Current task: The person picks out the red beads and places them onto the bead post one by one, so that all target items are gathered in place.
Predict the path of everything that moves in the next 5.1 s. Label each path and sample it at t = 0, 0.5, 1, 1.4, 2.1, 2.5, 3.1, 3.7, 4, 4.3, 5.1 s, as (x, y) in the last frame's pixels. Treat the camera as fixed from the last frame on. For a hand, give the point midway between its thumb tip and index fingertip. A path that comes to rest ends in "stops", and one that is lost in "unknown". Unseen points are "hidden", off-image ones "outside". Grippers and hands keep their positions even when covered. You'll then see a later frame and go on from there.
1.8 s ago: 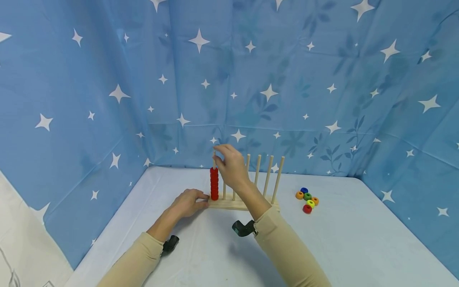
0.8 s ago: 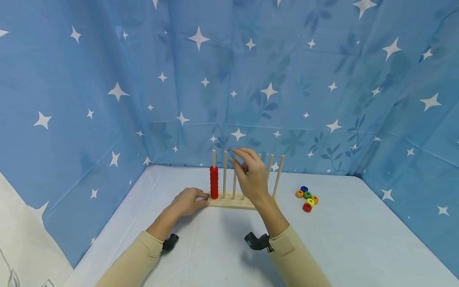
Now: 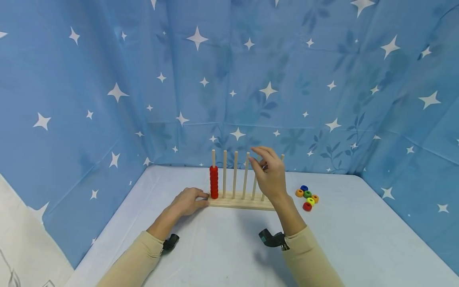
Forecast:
right hand: (253, 153) (268, 149) (284, 146) (292, 147) (298, 153) (300, 158) (302, 167) (304, 179) (306, 187) (310, 195) (312, 204)

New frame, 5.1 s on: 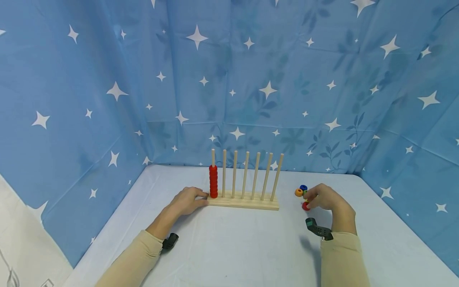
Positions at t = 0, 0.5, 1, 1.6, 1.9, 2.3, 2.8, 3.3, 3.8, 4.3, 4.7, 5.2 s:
red bead: (306, 206) (304, 207) (301, 207) (299, 199) (299, 191) (298, 180) (299, 165) (298, 154) (294, 148) (284, 147) (273, 149) (260, 153)
right hand: (311, 204) (308, 209) (305, 210) (302, 202) (301, 194) (299, 181) (301, 165) (301, 155) (297, 148) (287, 147) (276, 149) (262, 154)

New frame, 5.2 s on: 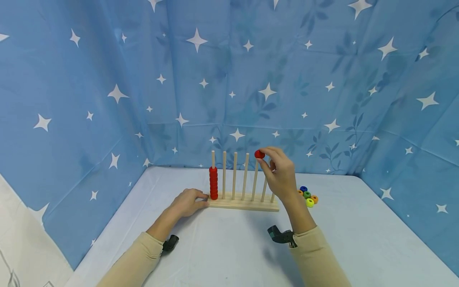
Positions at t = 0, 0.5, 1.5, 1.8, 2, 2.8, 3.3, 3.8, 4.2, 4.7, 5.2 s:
red bead: (260, 154) (247, 156) (234, 151) (228, 150) (226, 151) (224, 150) (218, 150) (214, 150) (213, 151) (213, 157) (213, 165)
right hand: (262, 155) (250, 157) (235, 152) (230, 150) (227, 151) (226, 150) (220, 150) (216, 150) stops

